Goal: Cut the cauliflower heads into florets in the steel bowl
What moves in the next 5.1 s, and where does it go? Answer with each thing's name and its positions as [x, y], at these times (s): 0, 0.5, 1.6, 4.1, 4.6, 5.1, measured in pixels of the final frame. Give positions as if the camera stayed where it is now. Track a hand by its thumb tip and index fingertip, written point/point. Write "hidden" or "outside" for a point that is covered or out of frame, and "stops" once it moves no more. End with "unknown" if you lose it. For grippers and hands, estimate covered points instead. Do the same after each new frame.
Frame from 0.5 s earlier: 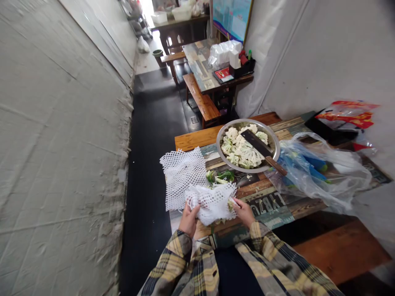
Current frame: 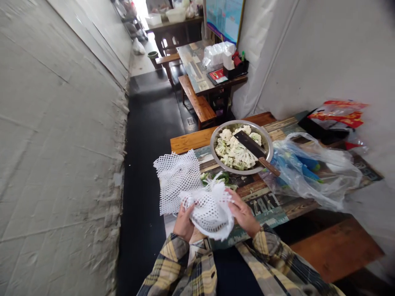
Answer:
white foam net with paper liner: [210, 210] [233, 204] [244, 190] [190, 220] [198, 207] [196, 213]
white foam net sheet: [177, 178] [177, 178] [179, 173] [177, 195] stops
right hand: [227, 204]/[222, 195] [239, 204]/[235, 193] [241, 187]/[239, 177] [208, 214]/[203, 201] [192, 239]/[185, 231] [231, 199]/[226, 193]

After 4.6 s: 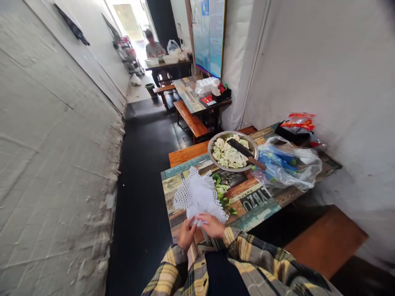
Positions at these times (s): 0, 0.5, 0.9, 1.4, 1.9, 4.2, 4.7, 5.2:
white foam net with paper liner: [204, 200] [202, 207] [205, 208] [202, 213] [202, 212] [204, 196] stops
left hand: [196, 224]/[194, 217] [196, 235]/[193, 220] [211, 237]/[206, 217] [206, 233]/[204, 220] [213, 231]/[214, 217] unknown
right hand: [201, 226]/[195, 220] [231, 192]/[226, 188] [230, 192]/[227, 189] [226, 196]/[219, 188] [221, 212]/[215, 212] outside outside outside

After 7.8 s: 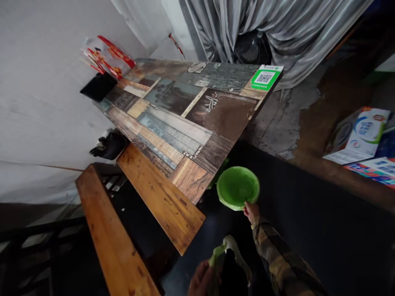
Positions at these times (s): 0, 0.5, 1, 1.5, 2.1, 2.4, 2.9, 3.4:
green plastic waste bin: [238, 187] outside hidden hidden hidden hidden hidden hidden
right hand: [247, 198]/[247, 198] outside unknown

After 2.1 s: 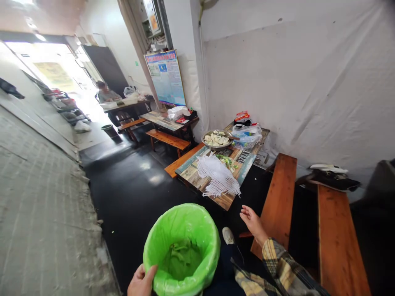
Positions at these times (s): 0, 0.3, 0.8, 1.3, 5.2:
white foam net with paper liner: [219, 176] [220, 175] [204, 172] [186, 168] hidden
white foam net sheet: [203, 167] [203, 167] [203, 167] [203, 167] [240, 149]
green plastic waste bin: [182, 249] [190, 211] [195, 181] [194, 179] hidden
handful of cauliflower stem scraps: [182, 253] [190, 212] [197, 181] [194, 181] hidden
left hand: [161, 263]/[155, 268] [175, 220]/[170, 224] [184, 185]/[180, 188] [185, 178]/[181, 182] unknown
right hand: [241, 213]/[242, 206] [231, 179]/[232, 171] unknown

